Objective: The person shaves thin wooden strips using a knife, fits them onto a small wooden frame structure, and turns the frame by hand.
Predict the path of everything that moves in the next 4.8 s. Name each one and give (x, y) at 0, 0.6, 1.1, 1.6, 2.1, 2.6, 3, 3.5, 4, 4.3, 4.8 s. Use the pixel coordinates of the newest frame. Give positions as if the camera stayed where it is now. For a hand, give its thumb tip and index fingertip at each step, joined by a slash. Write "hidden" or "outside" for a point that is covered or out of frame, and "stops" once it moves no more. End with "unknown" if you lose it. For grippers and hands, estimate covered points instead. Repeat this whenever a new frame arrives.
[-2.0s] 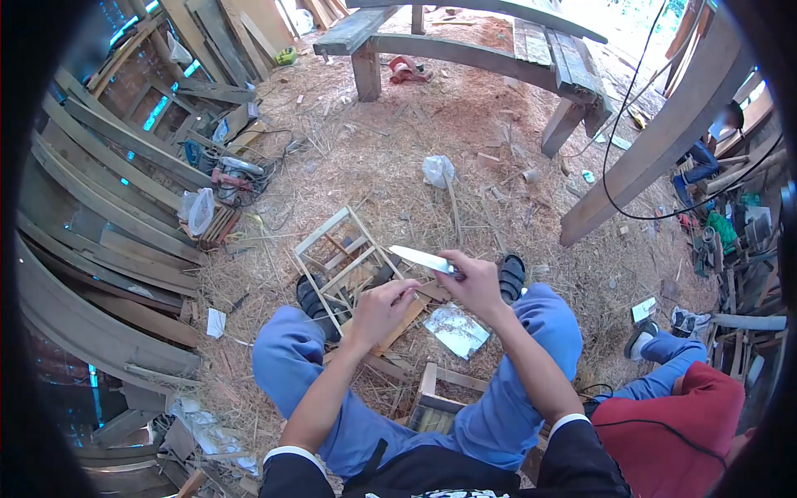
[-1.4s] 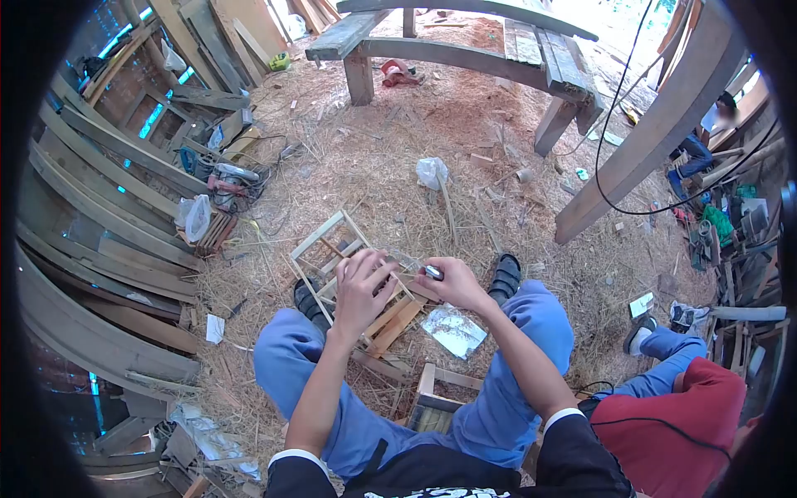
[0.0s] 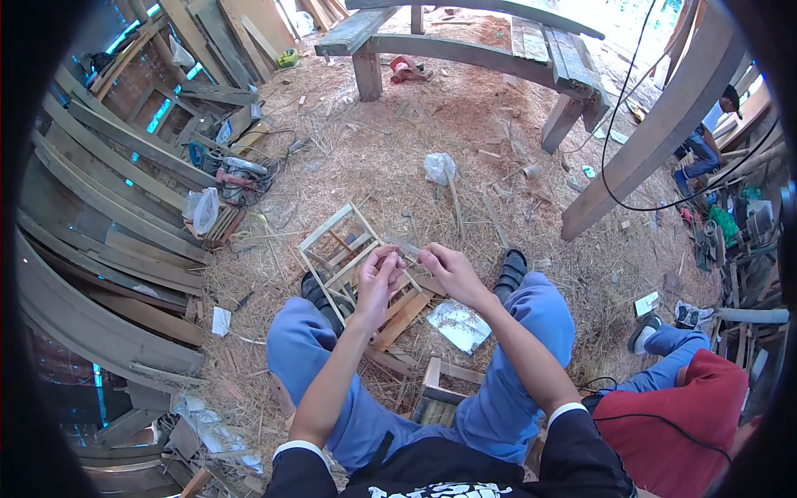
knife with a steel blade: (411, 250) (399, 258) (406, 266) (431, 238) (412, 263) (419, 261) (414, 267) (436, 236) (413, 277) (416, 274) (421, 252)
thin wooden strip: hidden (424, 183) (443, 181) (440, 190) (436, 190) (432, 191) (429, 191) (445, 196) (441, 201) (437, 199) (432, 196)
left hand: (394, 253)/(398, 249) (400, 263)/(403, 244) (403, 272)/(409, 254) (406, 270)/(415, 258) (407, 270)/(414, 260) (410, 269)/(419, 263) stops
right hand: (420, 255)/(421, 257) (399, 269)/(404, 249) (404, 278)/(414, 257) (426, 247)/(441, 235) (412, 274)/(423, 254) (416, 272)/(431, 252) (415, 272)/(428, 254) (427, 255)/(441, 243) (414, 286)/(424, 266) (413, 285)/(428, 271) (420, 261)/(433, 251)

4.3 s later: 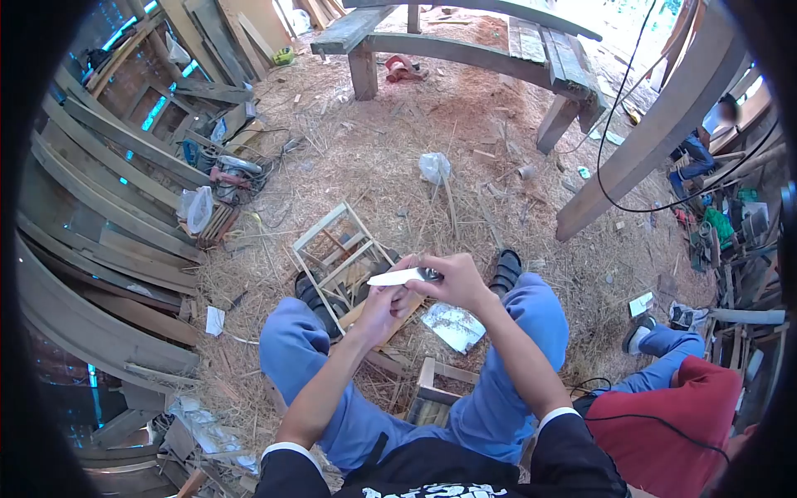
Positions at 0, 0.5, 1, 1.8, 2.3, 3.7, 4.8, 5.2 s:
knife with a steel blade: (411, 275) (415, 253) (410, 263) (407, 271) (415, 269) (403, 272) (385, 272) (405, 274)
thin wooden strip: (432, 199) (427, 196) (433, 196) (440, 194) (448, 194) (437, 195) (418, 183) (442, 186)
left hand: (405, 277)/(412, 258) (407, 274)/(415, 263) (407, 269)/(409, 272) (410, 275)/(413, 259) (410, 276)/(416, 257) (402, 276)/(409, 264) (389, 278)/(392, 257) (405, 281)/(411, 262)
right hand: (408, 286)/(423, 272) (415, 261)/(428, 252) (406, 273)/(418, 258) (407, 281)/(412, 262) (414, 278)/(427, 260) (404, 282)/(415, 263) (386, 281)/(391, 259) (404, 284)/(416, 264)

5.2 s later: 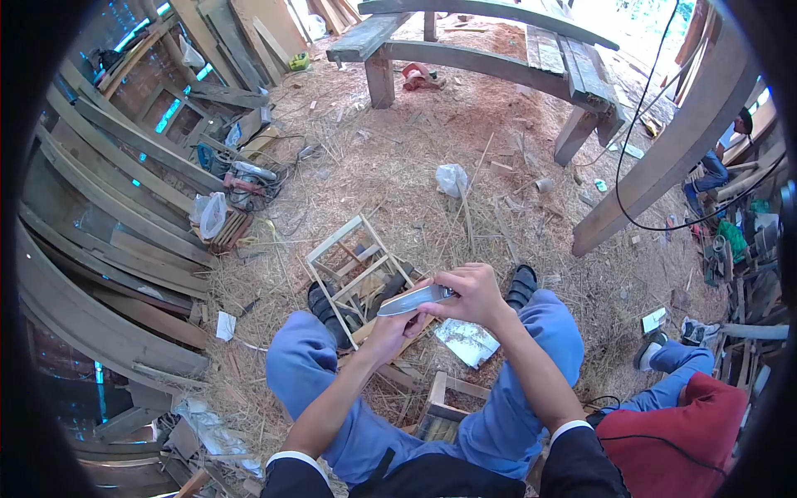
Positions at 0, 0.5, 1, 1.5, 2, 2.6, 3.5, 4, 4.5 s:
knife with a steel blade: (422, 296) (456, 232) (406, 286) (424, 289) (447, 261) (435, 280) (434, 290) (431, 292) (423, 293)
thin wooden strip: (462, 205) (447, 201) (432, 197) (458, 205) (460, 214) (447, 227) (462, 219) (453, 216) (451, 212)
left hand: (421, 303)/(428, 282) (422, 296)/(429, 279) (405, 291)/(409, 269) (417, 295)/(426, 274) (421, 300)/(430, 279) (418, 302)/(428, 303) (424, 302)/(433, 281) (421, 303)/(429, 283) (420, 301)/(423, 279)
right hand: (421, 307)/(433, 287) (451, 246)/(467, 235) (406, 298)/(420, 277) (422, 301)/(438, 279) (448, 274)/(464, 254) (431, 294)/(445, 271) (433, 301)/(452, 282) (431, 303)/(447, 286) (424, 304)/(435, 282)

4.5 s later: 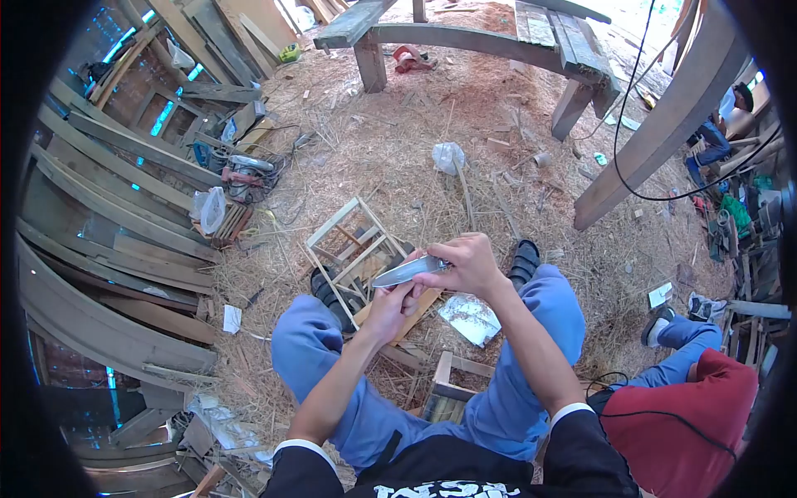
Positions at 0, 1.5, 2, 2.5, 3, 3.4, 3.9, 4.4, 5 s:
knife with a steel blade: (417, 268) (425, 254) (422, 266) (418, 275) (429, 270) (447, 248) (413, 267) (410, 272) (417, 268)
thin wooden strip: (442, 184) (431, 202) (438, 203) (443, 197) (448, 194) (441, 199) (435, 203) (437, 200) (441, 206)
right hand: (418, 278)/(429, 255) (425, 265)/(440, 245) (422, 277)/(437, 257) (417, 289)/(428, 266) (428, 281)/(445, 259) (445, 258)/(463, 243) (413, 278)/(430, 260) (410, 284)/(417, 261) (417, 279)/(437, 260)

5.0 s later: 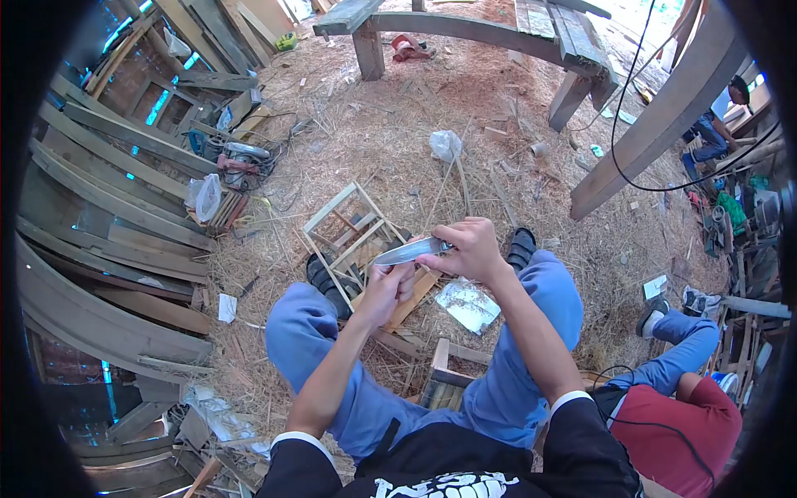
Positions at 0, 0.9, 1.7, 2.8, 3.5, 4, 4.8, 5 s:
knife with a steel blade: (418, 249) (414, 253) (431, 239) (440, 229) (400, 250) (415, 251) (479, 219) (487, 212)
thin wooden strip: (442, 188) (441, 185) (440, 189) (435, 190) (418, 179) (438, 176) (465, 178) (465, 186)
left hand: (411, 258)/(419, 239) (415, 259)/(419, 237) (416, 258)/(423, 243) (409, 257)/(415, 241) (399, 256)/(403, 234) (409, 258)/(414, 240) (439, 249)/(445, 236) (438, 254)/(443, 239)
right hand: (419, 260)/(438, 241) (414, 266)/(430, 245) (429, 249)/(449, 236) (435, 238)/(455, 226) (397, 262)/(415, 240) (414, 263)/(431, 237) (476, 228)/(497, 218) (484, 221)/(505, 214)

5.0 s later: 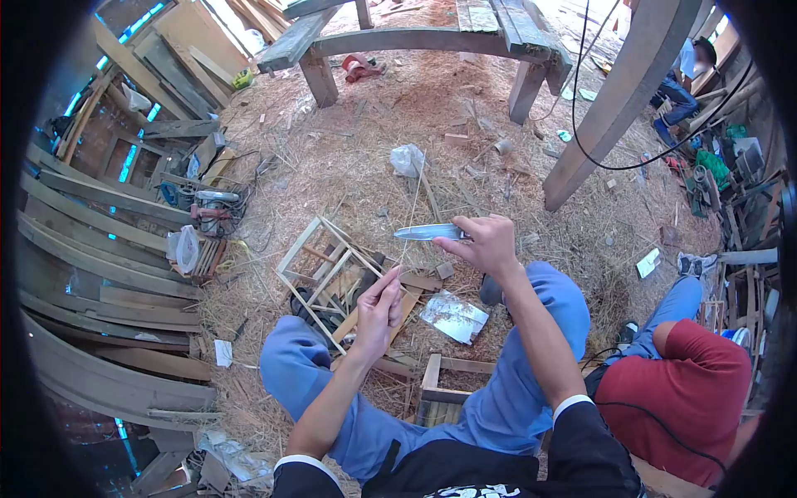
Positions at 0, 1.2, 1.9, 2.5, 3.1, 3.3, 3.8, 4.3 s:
knife with a steel blade: (440, 232) (376, 265) (425, 222) (461, 205) (417, 229) (404, 236) (385, 255) (385, 255)
thin wooden strip: (413, 209) (373, 211) hidden hidden (370, 205) (353, 220) (390, 256) (451, 271)
left hand: (395, 283)/(400, 266) (372, 280)/(378, 278) (385, 291)/(389, 281) (371, 288)/(380, 285) (370, 255)/(375, 245) (366, 258)/(370, 252) (371, 296)/(373, 296) (358, 308)/(354, 298)
right hand: (437, 242)/(460, 231) (377, 277)/(391, 257) (410, 229)/(421, 227) (461, 221)/(468, 207) (420, 252)/(424, 222) (393, 255)/(397, 240) (385, 236)/(400, 236) (393, 271)/(387, 266)

